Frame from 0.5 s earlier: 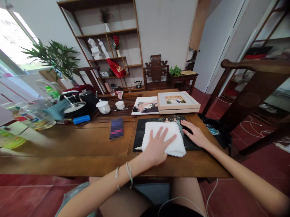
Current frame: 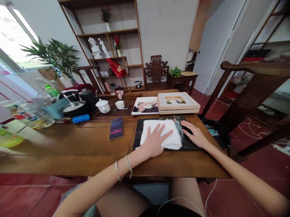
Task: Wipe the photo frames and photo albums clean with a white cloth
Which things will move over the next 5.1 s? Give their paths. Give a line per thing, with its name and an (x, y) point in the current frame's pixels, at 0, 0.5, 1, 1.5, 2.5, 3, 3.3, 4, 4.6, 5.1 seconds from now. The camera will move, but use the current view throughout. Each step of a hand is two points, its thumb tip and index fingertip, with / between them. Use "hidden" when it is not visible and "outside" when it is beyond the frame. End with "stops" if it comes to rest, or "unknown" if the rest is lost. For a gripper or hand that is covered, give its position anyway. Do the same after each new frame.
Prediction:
white cloth with scalloped edge: (160, 133) (155, 123) (155, 146) (150, 121) (146, 123) (144, 128) (145, 152) (145, 153) (145, 154) (151, 122)
left hand: (161, 147)/(172, 131) (155, 132)/(165, 120) (150, 162)/(168, 144) (149, 129)/(159, 118) (145, 132)/(155, 121) (141, 138)/(154, 125) (138, 167)/(159, 147) unknown

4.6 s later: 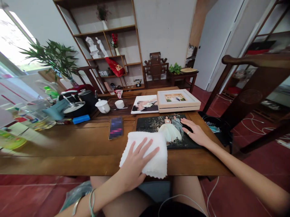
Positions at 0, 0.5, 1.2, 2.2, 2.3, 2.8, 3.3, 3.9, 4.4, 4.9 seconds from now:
white cloth with scalloped edge: (145, 153) (151, 121) (163, 148) (168, 134) (174, 148) (167, 125) (183, 155) (166, 120) (168, 131) (178, 116)
left hand: (138, 170)/(158, 147) (151, 130)/(160, 118) (162, 167)/(175, 144) (173, 148)/(179, 131) (181, 163)/(185, 142) (174, 136)/(175, 120) (191, 168)/(192, 147) (167, 129)/(177, 118) (169, 140)/(177, 129) (183, 118)/(187, 115)

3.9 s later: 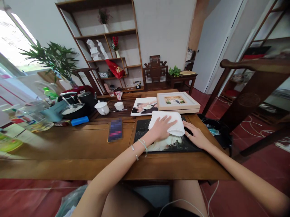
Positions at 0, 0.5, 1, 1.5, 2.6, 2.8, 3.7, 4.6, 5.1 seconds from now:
white cloth with scalloped edge: (166, 123) (168, 134) (178, 118) (165, 123) (174, 149) (176, 150) (164, 144) (163, 127) (164, 152)
left hand: (167, 132)/(177, 121) (170, 143)/(178, 132) (183, 120)/(187, 118) (169, 132)/(173, 123) (182, 160)/(184, 140) (185, 164)/(189, 142) (166, 161)/(179, 142) (165, 138)/(175, 125) (165, 170)/(180, 149)

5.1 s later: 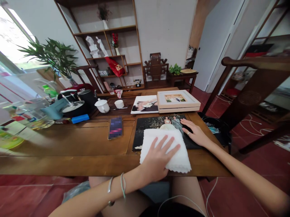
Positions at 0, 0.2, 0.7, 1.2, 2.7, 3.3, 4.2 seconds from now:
white cloth with scalloped edge: (164, 149) (158, 132) (153, 123) (155, 140) (147, 123) (145, 135) (144, 120)
left hand: (165, 166)/(180, 146) (158, 144)/(171, 129) (156, 133)/(165, 122) (154, 158)/(169, 140) (147, 132)/(156, 121) (143, 148)/(158, 133) (144, 128)/(153, 118)

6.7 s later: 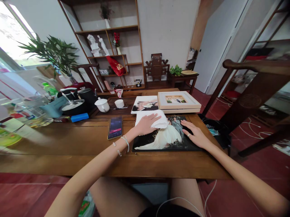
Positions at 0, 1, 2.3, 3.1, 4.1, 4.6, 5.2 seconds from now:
white cloth with scalloped edge: (151, 119) (155, 121) (163, 120) (177, 150) (167, 135) (168, 127) (173, 117)
left hand: (155, 127)/(160, 118) (157, 130)/(165, 120) (167, 130)/(174, 118) (187, 163)/(188, 140) (169, 149)/(180, 133) (175, 135)/(180, 124) (181, 124)/(183, 116)

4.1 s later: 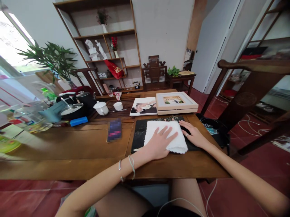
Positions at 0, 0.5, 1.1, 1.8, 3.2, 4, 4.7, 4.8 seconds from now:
white cloth with scalloped edge: (165, 136) (166, 128) (171, 118) (169, 146) (177, 154) (161, 120) (165, 147) (164, 142)
left hand: (167, 150)/(178, 134) (173, 136)/(177, 125) (179, 124)/(180, 116) (171, 162)/(182, 144) (187, 172)/(189, 146) (167, 129)/(170, 118) (169, 163)/(178, 143) (168, 156)/(176, 138)

